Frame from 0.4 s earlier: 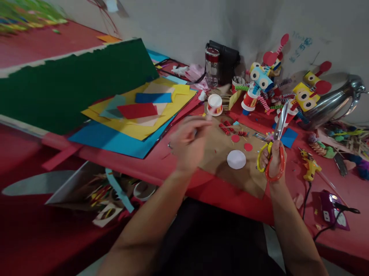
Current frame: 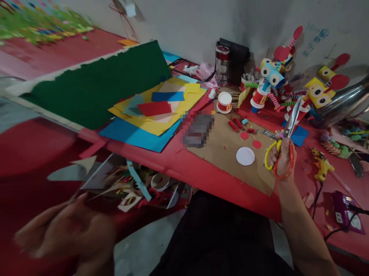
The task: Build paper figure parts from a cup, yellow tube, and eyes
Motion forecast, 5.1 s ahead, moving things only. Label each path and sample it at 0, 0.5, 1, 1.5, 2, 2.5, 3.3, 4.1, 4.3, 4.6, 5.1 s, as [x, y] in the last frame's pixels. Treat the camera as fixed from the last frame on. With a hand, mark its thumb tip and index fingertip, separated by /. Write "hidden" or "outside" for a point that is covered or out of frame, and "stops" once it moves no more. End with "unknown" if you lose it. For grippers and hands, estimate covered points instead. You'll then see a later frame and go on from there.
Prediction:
red and yellow handled scissors: [285, 138] [273, 144] [264, 148] [274, 167] [282, 169] [289, 166] stops
white cardboard circle: [245, 156] [245, 156] [245, 156] [245, 156] [245, 156] [245, 156] [256, 144] [252, 145] [251, 148] stops

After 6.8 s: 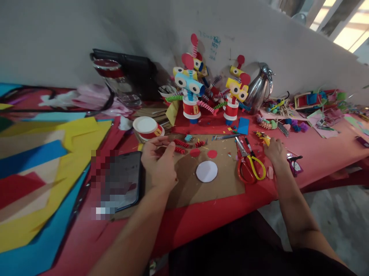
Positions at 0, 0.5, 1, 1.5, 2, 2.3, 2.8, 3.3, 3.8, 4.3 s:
yellow hot glue gun: [265, 139] [264, 139] [264, 135] [240, 158] [237, 164] [228, 165] [225, 161] [226, 160] [228, 160] [231, 161]
left hand: [174, 143]/[166, 139] [181, 144]/[175, 142] [187, 146]/[183, 143] [175, 145]/[167, 138] [171, 143]/[166, 139] [171, 144]/[166, 139] [173, 145]/[168, 141] [173, 146]/[168, 142] [178, 147]/[173, 142] [200, 172]/[196, 166]
right hand: [265, 144]/[269, 141] [261, 147]/[267, 142] [254, 141]/[257, 138] [231, 162]/[232, 159] [231, 169]/[231, 175] [224, 171]/[229, 181] [223, 167]/[228, 174] [225, 166]/[231, 174] [228, 166]/[233, 173] [230, 167]/[237, 176]

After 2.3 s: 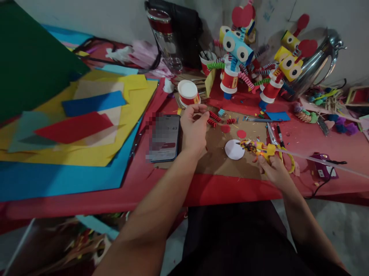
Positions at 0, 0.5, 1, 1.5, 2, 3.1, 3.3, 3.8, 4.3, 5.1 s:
yellow hot glue gun: [264, 150] [259, 145] [259, 144] [262, 145] [265, 146] [268, 153] [268, 154] [267, 157] [264, 158] [256, 155]
left hand: [207, 114]/[205, 109] [209, 116]/[206, 111] [209, 117]/[206, 111] [213, 119]/[211, 113] [228, 149]/[226, 142] [228, 144]/[225, 140] [226, 130]/[223, 129] [201, 100]/[202, 113] stops
right hand: [256, 154]/[255, 165] [253, 150]/[255, 159] [254, 150]/[258, 159] [256, 150]/[260, 159] [258, 153]/[264, 163] [263, 159]/[268, 168] [264, 161]/[268, 171] [264, 164]/[266, 174] [261, 165]/[269, 179] [254, 162]/[264, 176]

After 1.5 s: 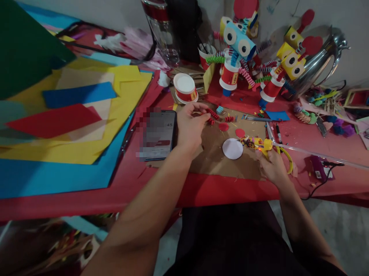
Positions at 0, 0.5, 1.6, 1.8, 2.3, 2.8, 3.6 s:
yellow hot glue gun: [261, 145] [265, 146] [268, 153] [268, 155] [268, 158] [266, 158] [259, 155]
left hand: [211, 116]/[209, 110] [226, 148]/[224, 141] [226, 143]/[223, 139] [225, 129]/[221, 127] [198, 96]/[200, 109] stops
right hand: [255, 150]/[258, 159] [257, 153]/[262, 163] [262, 160]/[266, 169] [262, 161]/[266, 172] [262, 165]/[264, 174] [259, 166]/[267, 180] [253, 163]/[262, 177]

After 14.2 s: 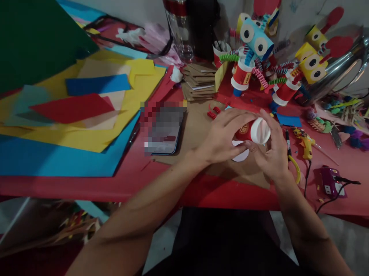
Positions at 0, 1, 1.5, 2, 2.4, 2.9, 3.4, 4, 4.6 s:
white cardboard circle: [240, 152] [228, 152] [227, 153] [228, 152] [230, 153] [250, 139] [248, 130] [249, 127] [254, 132]
red and white paper cup: [252, 131] [239, 146] [239, 145] [241, 146] [239, 146] [235, 129] [234, 126] [234, 126] [239, 129]
left hand: [253, 142]/[257, 118] [211, 107]/[204, 102] [213, 108]/[208, 103] [222, 114]/[219, 109] [247, 142]/[248, 118] [239, 130]/[237, 108] [232, 114]/[231, 116] [238, 115]/[225, 118] [244, 114]/[230, 122]
right hand: [243, 142]/[258, 110] [238, 153]/[240, 134] [236, 152]/[239, 134] [234, 152]/[240, 134] [227, 160]/[236, 132] [268, 127]/[262, 125] [241, 148]/[261, 115] unknown

